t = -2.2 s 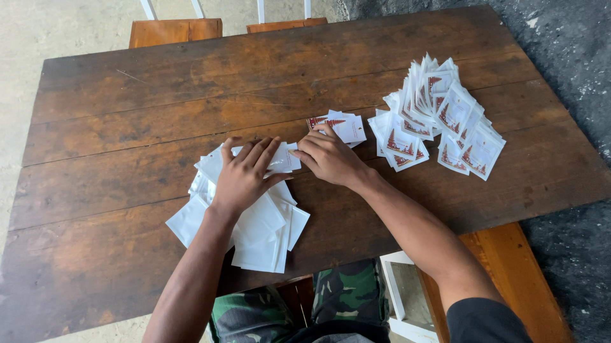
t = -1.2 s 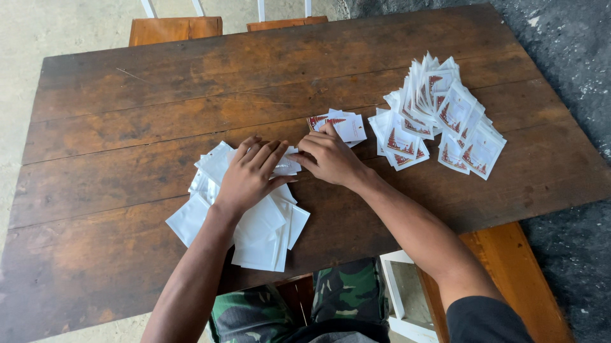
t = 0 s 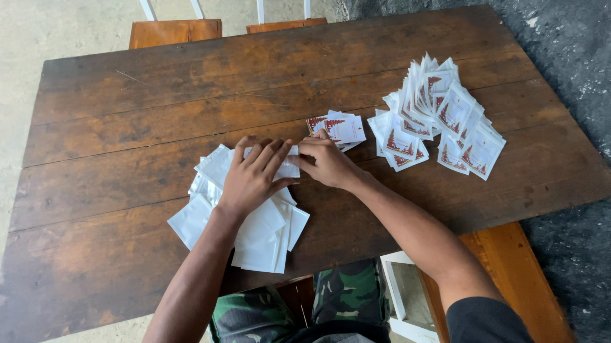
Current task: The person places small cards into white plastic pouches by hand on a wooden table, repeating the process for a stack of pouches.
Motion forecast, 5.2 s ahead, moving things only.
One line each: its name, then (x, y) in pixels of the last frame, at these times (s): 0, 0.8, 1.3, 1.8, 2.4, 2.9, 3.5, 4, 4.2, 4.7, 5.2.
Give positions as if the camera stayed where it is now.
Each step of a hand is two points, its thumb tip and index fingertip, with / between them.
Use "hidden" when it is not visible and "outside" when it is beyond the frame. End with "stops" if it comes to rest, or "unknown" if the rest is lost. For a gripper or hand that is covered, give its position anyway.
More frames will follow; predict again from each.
white plastic pouch: (267, 163) (269, 160) (272, 163) (275, 165) (277, 166) (280, 168) (278, 163) (276, 150) (278, 147) (282, 151) (280, 165)
small card with red tree print: (268, 164) (267, 161) (270, 163) hidden hidden hidden hidden hidden hidden (282, 158) (281, 170)
left hand: (301, 175)/(291, 141) (287, 169)/(286, 139) (290, 170)/(290, 146) (292, 172)/(292, 150) (293, 174)/(295, 152) (294, 175)/(295, 158) (298, 175)/(293, 148) (291, 165)/(266, 125) (272, 156)/(261, 125) (273, 153)/(253, 118) (274, 154)/(266, 159)
right hand: (289, 159)/(301, 165) (291, 152)/(297, 157) (291, 156)/(296, 156) (292, 157)/(292, 155) (292, 159)/(294, 158) (294, 162)/(295, 160) (290, 154)/(295, 158) (291, 155)/(299, 159) (295, 143)/(299, 149) (300, 139)/(302, 145) (294, 149)/(295, 152)

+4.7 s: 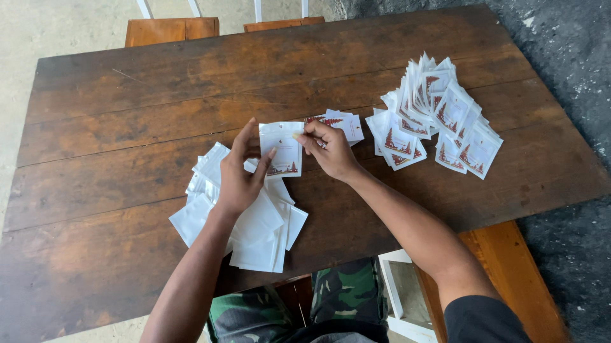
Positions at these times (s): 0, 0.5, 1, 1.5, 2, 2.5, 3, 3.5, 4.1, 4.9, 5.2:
white plastic pouch: (281, 150) (279, 163) (282, 168) (284, 165) (282, 163) (281, 163) (284, 133) (272, 153) (287, 137) (451, 66) (437, 72)
small card with red tree print: (281, 156) (280, 169) (283, 175) (285, 170) (283, 169) (282, 168) (280, 139) (264, 154) (281, 142) (443, 66) (433, 69)
left hand: (271, 152)/(251, 116) (272, 153)/(265, 158) (273, 154)/(266, 168) (271, 151)/(268, 164) (265, 147)/(264, 161) (261, 146)/(264, 162) (262, 144)/(258, 139) (244, 137)/(239, 140) (263, 145)/(251, 139) (261, 142)/(259, 144) (259, 142)/(257, 141)
right hand: (298, 137)/(300, 144) (292, 148)/(293, 151) (290, 152)/(290, 153) (289, 143)/(296, 150) (294, 138)/(295, 151) (297, 137)/(297, 150) (308, 126)/(305, 132) (295, 152)/(290, 148) (306, 135)/(304, 131) (464, 75)/(487, 61) (443, 85)/(447, 83)

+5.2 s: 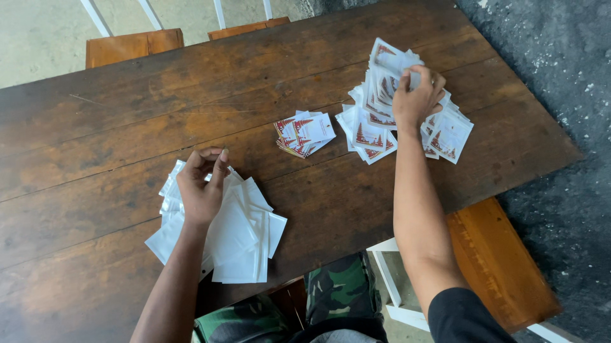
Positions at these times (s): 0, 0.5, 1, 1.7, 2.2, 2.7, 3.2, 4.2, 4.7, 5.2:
white plastic pouch: hidden (184, 183) (184, 183) (189, 180) (188, 179) (221, 173) (243, 158) (253, 166) (241, 153) (243, 154)
left hand: (226, 153)/(224, 153) (224, 152)/(222, 152) (222, 153)/(220, 152) (200, 158)/(180, 150) (202, 172)/(172, 169) (246, 172)/(216, 162) (236, 165)/(226, 161) (240, 163)/(244, 169) (231, 161)/(216, 141) (238, 161)/(200, 129)
right hand: (406, 75)/(410, 73) (406, 76)/(406, 75) (405, 75)/(407, 73) (340, 79)/(341, 77) (292, 115)/(290, 113) (249, 182)/(242, 164) (258, 155)/(262, 154) (266, 149)/(264, 139) (268, 145)/(265, 142) (266, 148)/(270, 146)

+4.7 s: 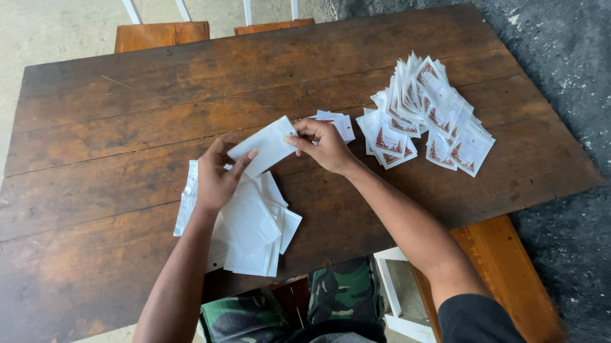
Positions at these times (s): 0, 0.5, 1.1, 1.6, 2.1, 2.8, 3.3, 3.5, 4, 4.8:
white plastic pouch: (264, 147) (266, 148) (261, 152) (260, 154) (257, 157) (254, 157) stops
small card with red tree print: (335, 130) (335, 130) (335, 130) (335, 130) (335, 130) (333, 130) (332, 131) (330, 130) (319, 131) (297, 144)
left hand: (254, 153)/(241, 133) (260, 154)/(230, 119) (288, 163)/(281, 132) (287, 164)/(276, 136) (279, 160)/(273, 140) (280, 161)/(269, 139) (279, 162)/(269, 138) (279, 161)/(270, 138) (279, 162)/(270, 139) (278, 162)/(260, 133)
right hand: (290, 141)/(288, 137) (288, 143)/(292, 142) (281, 153)/(281, 147) (278, 156)/(277, 150) (278, 163)/(273, 144) (320, 149)/(326, 116) (328, 133)/(326, 121) (331, 119)/(323, 117) (311, 151)/(313, 113) (292, 156)/(292, 132)

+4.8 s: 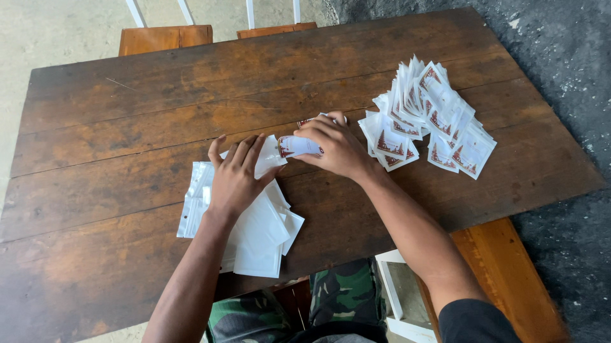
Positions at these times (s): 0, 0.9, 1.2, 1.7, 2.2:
small card with red tree print: (300, 146) (289, 153) stops
right hand: (294, 158)/(295, 135) (287, 165)/(284, 150) (287, 166)/(286, 147) (286, 178)/(286, 139) (299, 144)/(308, 145)

